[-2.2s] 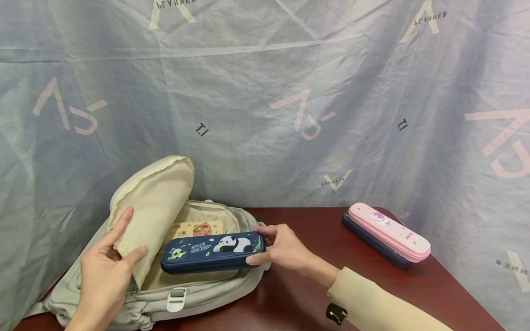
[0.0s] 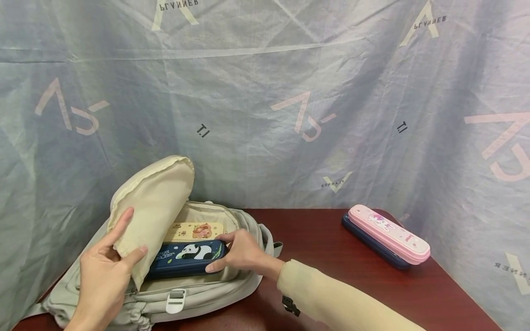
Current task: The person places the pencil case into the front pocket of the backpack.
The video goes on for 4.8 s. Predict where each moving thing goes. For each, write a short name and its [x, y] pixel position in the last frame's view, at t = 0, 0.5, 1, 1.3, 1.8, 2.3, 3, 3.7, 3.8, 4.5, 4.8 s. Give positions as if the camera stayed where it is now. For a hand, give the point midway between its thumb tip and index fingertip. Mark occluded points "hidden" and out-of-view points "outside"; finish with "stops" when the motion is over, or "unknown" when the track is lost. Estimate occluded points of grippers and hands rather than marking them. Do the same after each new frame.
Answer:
right hand: [209, 257] [212, 257] [214, 257] [214, 256] [214, 257] [228, 253] [288, 259] [335, 260] [342, 261] [369, 264] [378, 264]

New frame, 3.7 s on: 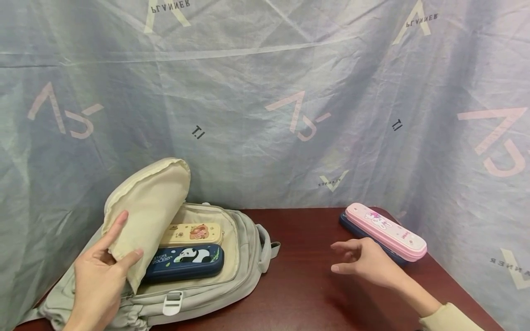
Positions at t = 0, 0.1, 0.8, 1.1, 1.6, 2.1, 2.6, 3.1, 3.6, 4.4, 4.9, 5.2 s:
right hand: [332, 258] [339, 260] [366, 262] [374, 261] [390, 252] [403, 243] [408, 241] [410, 241] [409, 242] [412, 244] stops

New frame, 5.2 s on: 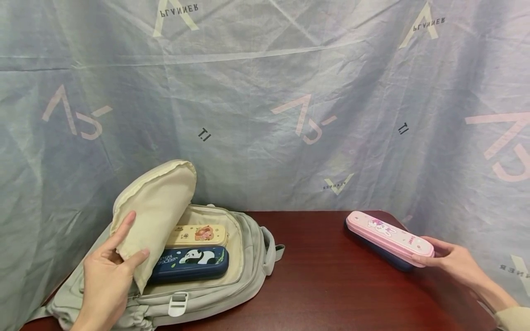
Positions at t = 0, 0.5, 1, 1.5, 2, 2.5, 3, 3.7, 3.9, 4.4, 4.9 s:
pink bunny pencil case: [389, 236] [388, 234] [371, 237] [349, 242] [330, 244] [315, 242] [303, 241] [284, 237] [278, 235] [266, 234] [253, 233]
right hand: [421, 248] [422, 245] [405, 243] [383, 246] [365, 245] [350, 243] [336, 241] [317, 236] [312, 235] [296, 233] [284, 231]

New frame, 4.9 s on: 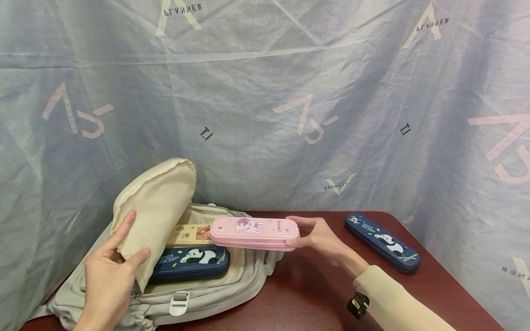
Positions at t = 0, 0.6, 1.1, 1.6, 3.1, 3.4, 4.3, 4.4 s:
pink bunny pencil case: [254, 233] [239, 231] [229, 231] [215, 229] [192, 225] [191, 226] [187, 229] [187, 229]
right hand: [285, 231] [271, 229] [260, 228] [246, 225] [219, 221] [218, 221] stops

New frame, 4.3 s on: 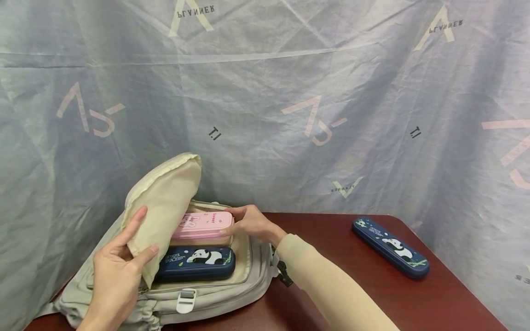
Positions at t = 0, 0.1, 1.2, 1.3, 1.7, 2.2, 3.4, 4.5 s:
right hand: [222, 222] [223, 222] [219, 221] [219, 221] [220, 221] [222, 220] [223, 222] [284, 217]

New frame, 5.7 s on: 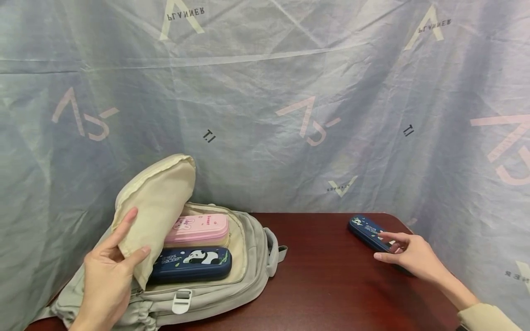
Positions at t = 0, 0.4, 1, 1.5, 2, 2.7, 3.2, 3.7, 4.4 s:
navy panda pencil case: [383, 242] [383, 242] [383, 242] [385, 244] [384, 244] [371, 248] [371, 248] [362, 252] [354, 256]
right hand: [378, 246] [392, 245] [403, 248] [406, 253] [405, 255] [398, 259] [399, 261] [395, 262] [386, 260]

